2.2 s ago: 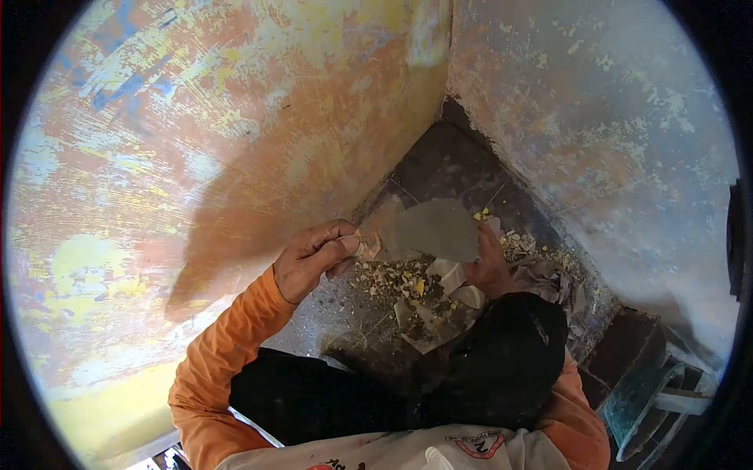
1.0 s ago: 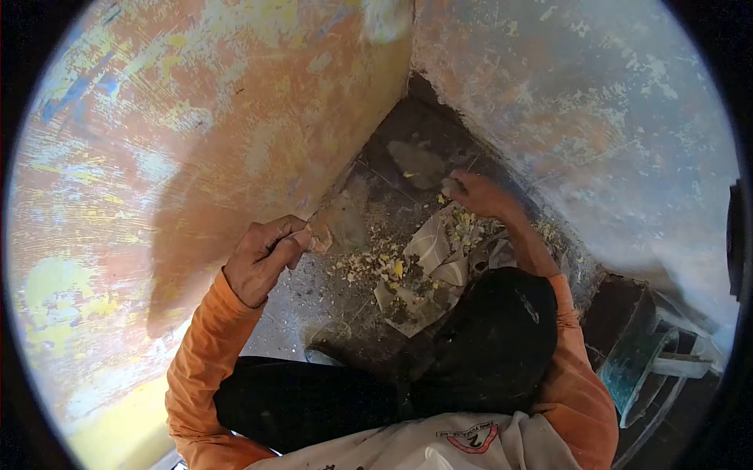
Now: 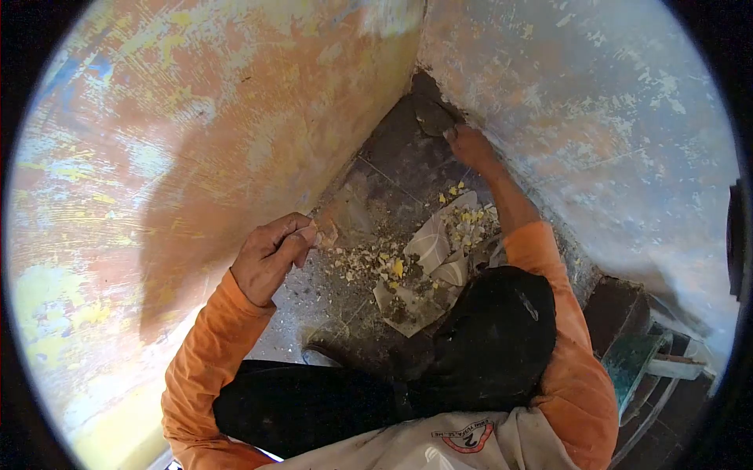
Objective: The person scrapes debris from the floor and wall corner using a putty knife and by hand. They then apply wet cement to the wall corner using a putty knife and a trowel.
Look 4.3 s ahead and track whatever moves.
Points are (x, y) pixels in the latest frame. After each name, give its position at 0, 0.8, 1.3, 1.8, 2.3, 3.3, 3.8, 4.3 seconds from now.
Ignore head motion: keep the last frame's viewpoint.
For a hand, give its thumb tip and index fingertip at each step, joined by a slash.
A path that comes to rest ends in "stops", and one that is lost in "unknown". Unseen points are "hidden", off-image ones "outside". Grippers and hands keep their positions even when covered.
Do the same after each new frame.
wide metal putty knife: (334, 226) (363, 218) (321, 188) (308, 189) (301, 185) (311, 183) (312, 183) (318, 185)
pointed cement trowel: (433, 117) (409, 183) (449, 153) (407, 137) (403, 146) (384, 168) (383, 165) (424, 122)
left hand: (307, 233)/(315, 241) (339, 221)/(351, 231) (285, 210)/(298, 221) (275, 211)/(288, 225) (271, 206)/(284, 220) (285, 208)/(292, 215) stops
right hand: (444, 138)/(455, 134) (436, 216)/(448, 187) (467, 190)/(472, 179) (424, 163)/(425, 162) (446, 174)/(435, 156) (401, 190)/(409, 186) (398, 185)/(408, 184) (433, 135)/(440, 138)

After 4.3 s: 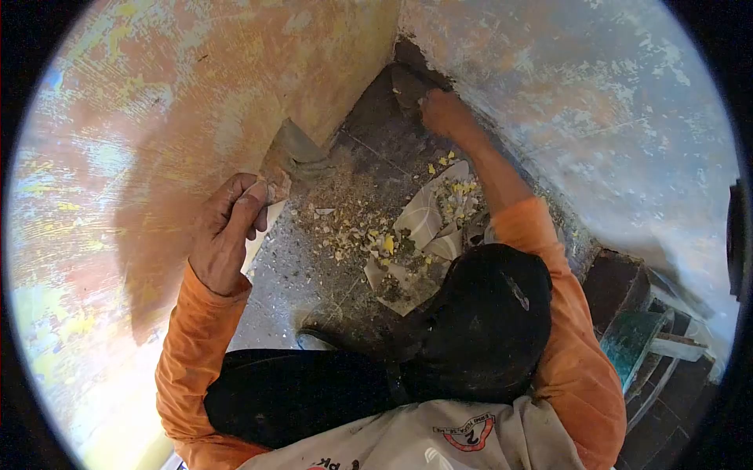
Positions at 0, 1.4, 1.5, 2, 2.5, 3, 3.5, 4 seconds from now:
wide metal putty knife: (289, 162) (285, 159) (288, 161) (280, 157) (273, 168) stops
pointed cement trowel: (408, 90) (371, 148) (368, 145) (373, 124) (377, 125) (383, 120) (418, 95) (422, 93)
left hand: (255, 187)/(265, 199) (253, 187)/(267, 193) (255, 187)/(268, 195) (245, 183)/(260, 197) (243, 200)/(254, 208) stops
right hand: (419, 103)/(426, 107) (396, 162)/(403, 160) (394, 157)/(400, 155) (392, 148)/(400, 146) (411, 130)/(415, 125) (412, 126)/(417, 121) (434, 103)/(445, 108) (436, 106)/(442, 106)

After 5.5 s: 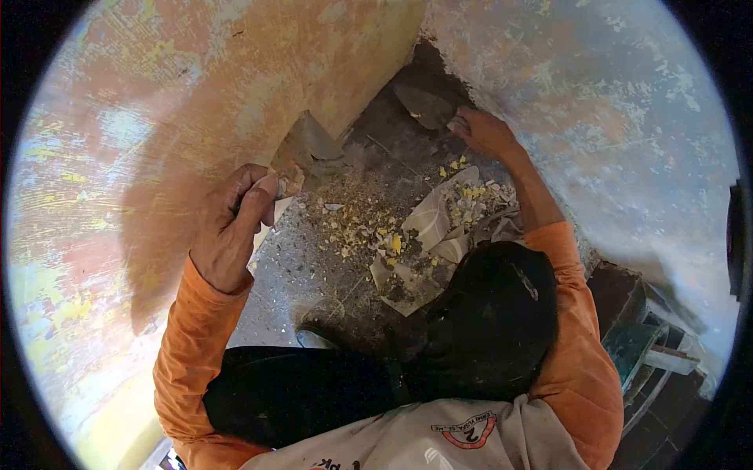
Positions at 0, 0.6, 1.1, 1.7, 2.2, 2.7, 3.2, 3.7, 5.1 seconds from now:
wide metal putty knife: (301, 156) (309, 155) (315, 153) (303, 168) (309, 168) (313, 168) (319, 162) stops
pointed cement trowel: (426, 106) (379, 144) (385, 142) (416, 110) (414, 112) (435, 92) (439, 90) (446, 93) (447, 96)
right hand: (454, 125)/(463, 121) (399, 166)/(408, 160) (413, 159)/(421, 155) (437, 126)/(446, 133) (440, 122)/(450, 122) (449, 111)/(462, 115) (470, 117)/(474, 110) (470, 123)/(472, 113) (472, 124)/(471, 115)

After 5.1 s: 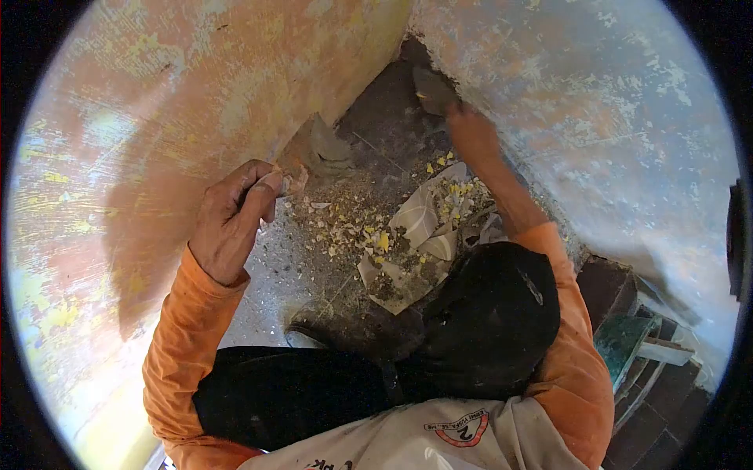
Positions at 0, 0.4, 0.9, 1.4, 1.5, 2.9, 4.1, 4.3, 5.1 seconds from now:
wide metal putty knife: (306, 157) (295, 155) (308, 155) (348, 144) (359, 137) (320, 228) (323, 218) (316, 228) (307, 240)
pointed cement trowel: (434, 92) (454, 115) (451, 96) (442, 127) (437, 124) (394, 113) (467, 121) (476, 123) (407, 116)
left hand: (274, 177)/(278, 196) (262, 178)/(269, 193) (276, 177)/(281, 189) (327, 160)/(330, 160) (342, 149)/(343, 152) (299, 238)/(305, 254) (299, 231)/(308, 248) (289, 242)/(298, 261) (277, 262)/(287, 280)
right hand: (459, 120)/(458, 110) (472, 138)/(475, 135) (480, 119)/(483, 110) (479, 179)/(486, 164) (482, 180)/(486, 166) (422, 146)/(423, 133) (482, 148)/(485, 141) (494, 158)/(498, 148) (407, 144)/(402, 143)

